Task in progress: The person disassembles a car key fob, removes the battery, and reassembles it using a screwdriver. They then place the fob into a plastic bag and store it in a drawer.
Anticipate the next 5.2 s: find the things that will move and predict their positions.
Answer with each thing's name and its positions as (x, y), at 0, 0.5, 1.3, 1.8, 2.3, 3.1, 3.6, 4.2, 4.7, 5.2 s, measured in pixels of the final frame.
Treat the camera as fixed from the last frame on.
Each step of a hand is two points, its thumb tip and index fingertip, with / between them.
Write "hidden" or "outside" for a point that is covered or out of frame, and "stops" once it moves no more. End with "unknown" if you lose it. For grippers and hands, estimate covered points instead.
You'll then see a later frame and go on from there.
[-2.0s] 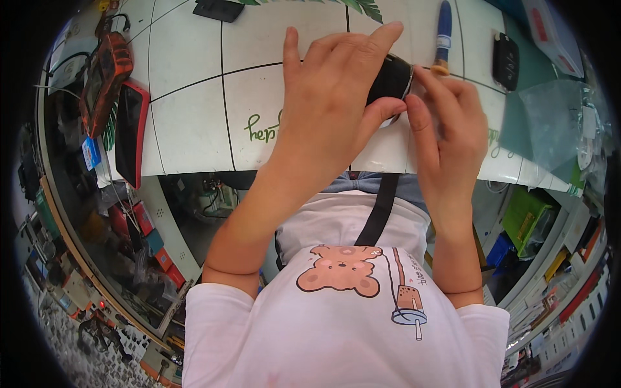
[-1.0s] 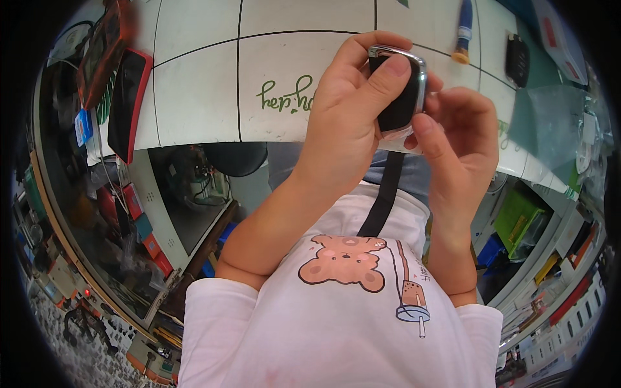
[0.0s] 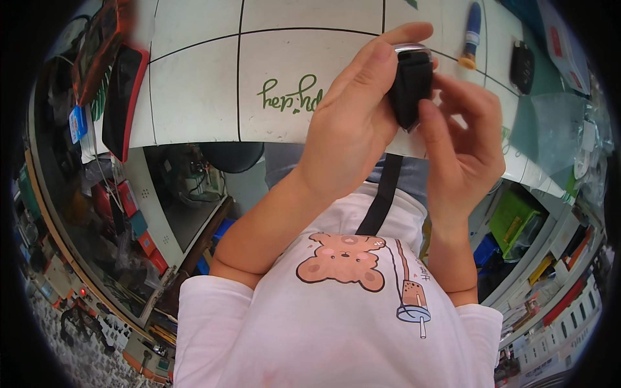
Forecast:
black and silver car key fob: (410, 85) (416, 91) (423, 97) (423, 97) (423, 97) (419, 99) (424, 95) (427, 96) stops
left hand: (371, 37)/(423, 33) (401, 62)/(436, 47) (424, 76)/(442, 53) (417, 81)/(443, 48) (414, 81)/(437, 56) (419, 130)/(413, 43) (413, 123)/(415, 48) (408, 120)/(423, 55) (420, 123)/(429, 53) (420, 125)/(434, 56)
right hand: (418, 105)/(439, 80) (413, 104)/(439, 77) (430, 115)/(448, 85) (430, 115)/(451, 84) (433, 113)/(452, 89) (431, 83)/(436, 64) (448, 94)/(447, 69) (445, 107)/(455, 84) (458, 101)/(452, 84) (461, 104)/(456, 91)

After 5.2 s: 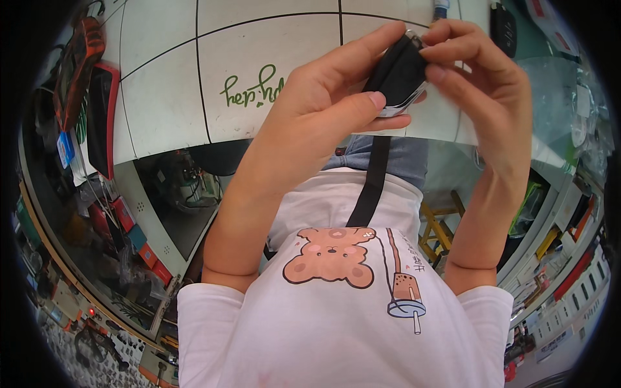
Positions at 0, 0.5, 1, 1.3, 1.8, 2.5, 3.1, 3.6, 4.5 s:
black and silver car key fob: (399, 73) (385, 66) (387, 65) (387, 73) (397, 72) (394, 53) (403, 70) (407, 58) (398, 51)
left hand: (390, 100)/(399, 25) (386, 59)/(398, 26) (387, 58)/(396, 28) (397, 70)/(405, 37) (391, 68)/(397, 29) (396, 77)/(381, 27) (399, 80)/(392, 53) (371, 40)/(388, 25) (379, 37)/(384, 2)
right hand: (438, 73)/(430, 60) (423, 80)/(422, 69) (420, 76)/(411, 42) (420, 83)/(418, 50) (462, 51)/(424, 39) (437, 60)/(429, 30) (425, 71)/(420, 42) (460, 62)/(433, 35) (410, 73)/(414, 48)

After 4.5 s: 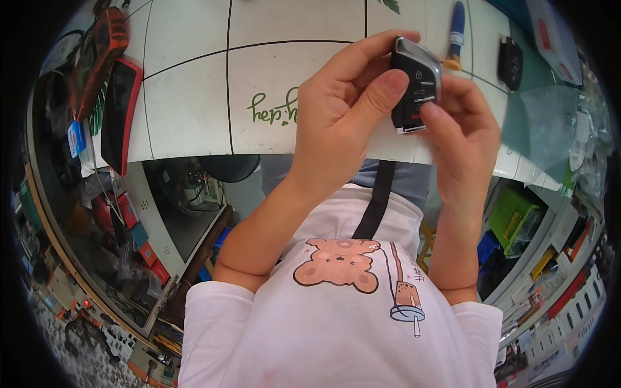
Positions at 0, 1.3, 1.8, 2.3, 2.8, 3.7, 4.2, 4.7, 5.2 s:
black and silver car key fob: (415, 85) (399, 82) (417, 94) (342, 65) (309, 70) (316, 104) (318, 97) (328, 94) (349, 92)
translucent plastic box with red label: (554, 39) (554, 39) (554, 39) (554, 39) (554, 39) (554, 39) (554, 39) (549, 24) hidden
left hand: (402, 75)/(408, 39) (384, 60)/(393, 29) (406, 84)/(413, 49) (305, 31)/(365, 12) (246, 36)/(328, 16) (285, 46)/(320, 63) (301, 57)/(323, 51) (325, 58)/(343, 55) (356, 50)/(366, 55)
right hand: (423, 106)/(428, 81) (418, 108)/(419, 73) (425, 116)/(431, 90) (415, 136)/(439, 80) (398, 125)/(410, 87) (504, 102)/(523, 87) (472, 86)/(492, 66) (543, 59)/(554, 59) (522, 14)/(545, 19)

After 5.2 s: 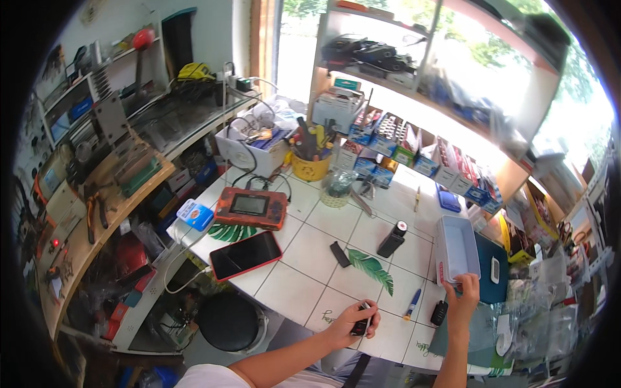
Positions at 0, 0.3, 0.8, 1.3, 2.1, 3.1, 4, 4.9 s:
translucent plastic box with red label: (458, 250) (444, 240) (370, 198) (389, 199) (414, 199) (405, 198) (404, 204) (404, 204)
left hand: (372, 306)/(374, 309) (377, 309)/(377, 311) (379, 313)/(380, 314) (372, 307)/(377, 317) (371, 308)/(373, 320) (371, 316)/(372, 328) (368, 319)/(372, 330) (364, 307)/(369, 316)
right hand: (447, 284)/(457, 281) (450, 273)/(460, 269) (399, 242)/(412, 229) (411, 235)/(425, 223) (411, 214)/(422, 210) (404, 208)/(401, 204) (414, 166)/(419, 159) (457, 210)/(464, 206)

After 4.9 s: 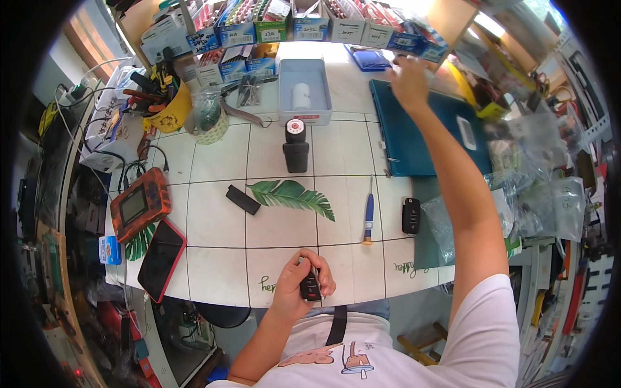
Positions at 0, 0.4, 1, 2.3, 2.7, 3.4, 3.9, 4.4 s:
small white bottle: hidden hidden (316, 73) (297, 83) stops
small white bottle: hidden hidden hidden (404, 76) (382, 74) (378, 68) (297, 71) (297, 71)
left hand: (302, 257)/(315, 265) (306, 257)/(318, 265) (305, 258)/(318, 265) (314, 259)/(325, 267) (313, 261)/(325, 268) (319, 261)/(330, 268) stops
right hand: (389, 70)/(396, 63) (425, 74)/(435, 75) (329, 63)/(331, 60) (417, 79)/(419, 69) (388, 73)/(390, 65) (381, 74)/(387, 62) (324, 70)/(318, 61) (319, 104)/(313, 88)

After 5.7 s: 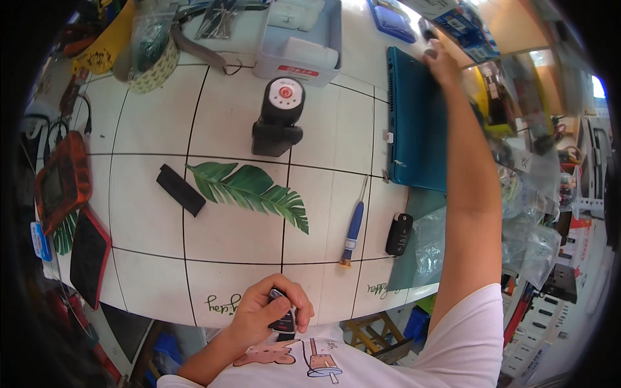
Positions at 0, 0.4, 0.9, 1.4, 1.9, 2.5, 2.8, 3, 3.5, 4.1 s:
translucent plastic box with red label: (301, 39) (301, 39) (301, 39) (301, 39) (301, 39) outside stops
small white bottle: (431, 48) (433, 46) (343, 31) (310, 36) (300, 38) hidden hidden hidden hidden hidden
right hand: (427, 53)/(433, 43) (422, 49)/(425, 51) (360, 59)/(344, 57) (327, 49)/(333, 23) (320, 72)/(339, 27) (317, 14)/(335, 3) outside (337, 20)/(344, 6) (331, 36)/(338, 19) (334, 4)/(342, 1)

